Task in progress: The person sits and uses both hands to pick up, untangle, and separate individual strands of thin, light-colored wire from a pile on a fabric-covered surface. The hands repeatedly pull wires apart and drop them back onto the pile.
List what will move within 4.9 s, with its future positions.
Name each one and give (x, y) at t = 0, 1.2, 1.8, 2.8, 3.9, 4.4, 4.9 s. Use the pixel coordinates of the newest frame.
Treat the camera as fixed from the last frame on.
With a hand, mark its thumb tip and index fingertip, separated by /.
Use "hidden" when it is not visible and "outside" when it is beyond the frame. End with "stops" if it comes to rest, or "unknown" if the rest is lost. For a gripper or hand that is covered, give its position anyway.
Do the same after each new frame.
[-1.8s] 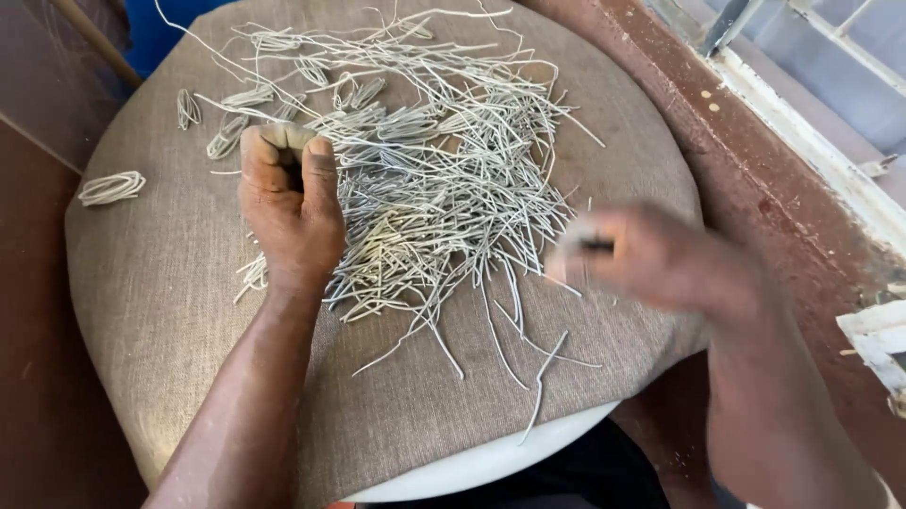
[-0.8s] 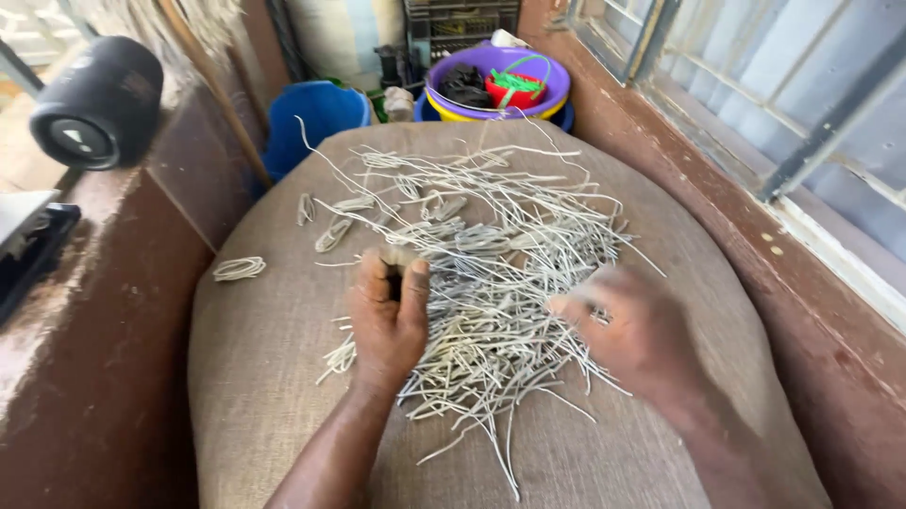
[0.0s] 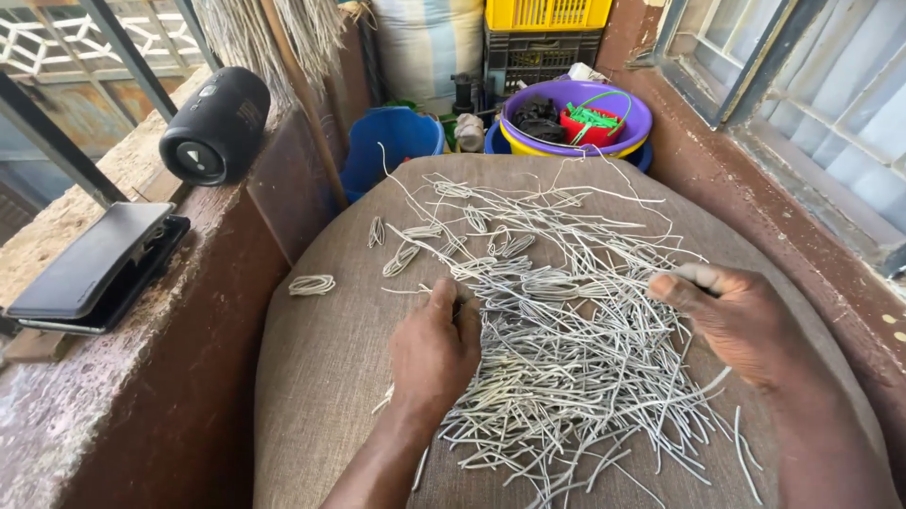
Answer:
long light-colored wire strand: (566, 279) (564, 317) (548, 337) (548, 320) (576, 342) (561, 293) (553, 292)
left hand: (468, 301)/(468, 307) (535, 319)/(539, 327) (536, 322)/(537, 330) (536, 319)/(533, 327) (550, 356)/(569, 344) (524, 319)/(535, 341) (517, 322)/(556, 321)
right hand: (652, 283)/(654, 274) (614, 320)/(587, 329) (559, 345)/(552, 370) (572, 332)/(557, 350) (608, 345)/(589, 343) (624, 294)/(592, 302) (619, 293)/(586, 306)

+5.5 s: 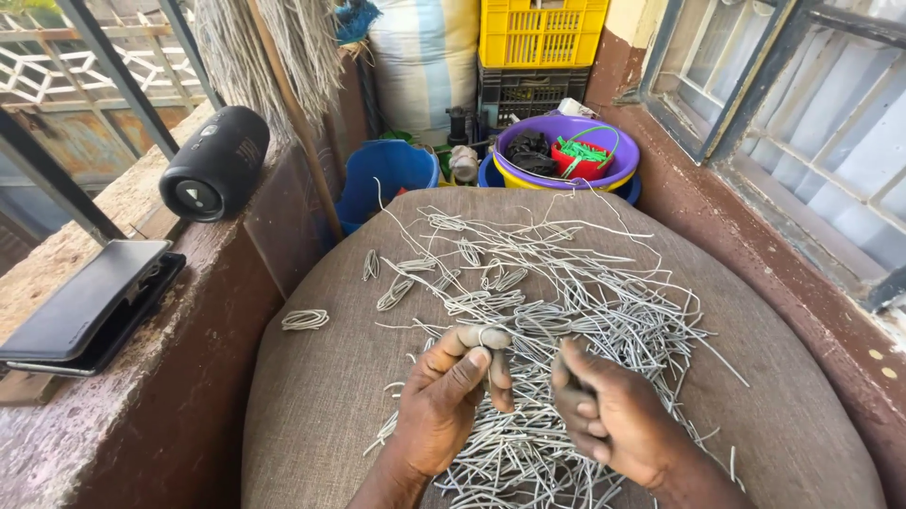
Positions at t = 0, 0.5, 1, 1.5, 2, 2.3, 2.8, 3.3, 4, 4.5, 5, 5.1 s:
long light-colored wire strand: (529, 338) (538, 321) (535, 306) (531, 270) (526, 287) (533, 292) (554, 343) (605, 441) (615, 480) (639, 495) (620, 503) (611, 494)
left hand: (484, 352)/(510, 342) (498, 353)/(484, 384) (488, 345)/(506, 339) (496, 299)/(507, 297) (496, 311)/(504, 323) (504, 307)/(519, 322) (535, 341)/(556, 338) (573, 454)/(549, 485) (586, 480)/(577, 490) (631, 503)/(616, 501) (622, 499)/(617, 506) (607, 487)/(595, 488)
right hand: (569, 351)/(558, 388) (609, 334)/(579, 343) (597, 321)/(586, 366) (614, 301)/(579, 296) (581, 318)/(562, 300) (585, 311)/(560, 313) (562, 343)/(549, 378) (644, 421)/(639, 418) (668, 467)/(628, 487) (679, 474)/outside (633, 489)/outside (641, 484)/outside

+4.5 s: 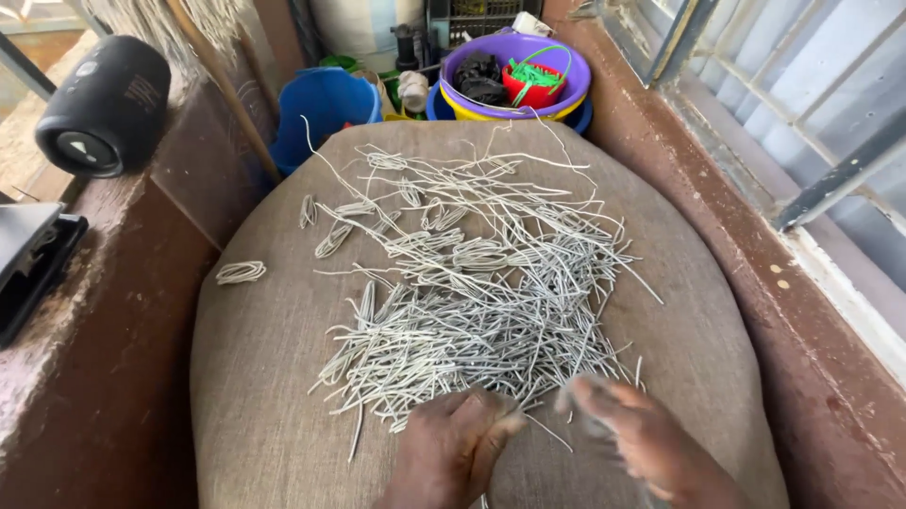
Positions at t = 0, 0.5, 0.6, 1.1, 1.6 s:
long light-colored wire strand: (538, 406) (523, 413) (518, 407) (546, 395) (531, 391)
left hand: (523, 414)/(513, 414) (515, 413)/(514, 418) (506, 403)/(499, 404) (508, 404)/(493, 413) (495, 408)/(483, 412)
right hand: (576, 385)/(560, 417) (541, 400)/(534, 440) (548, 395)/(533, 442) (582, 395)/(572, 419) (581, 401)/(572, 403)

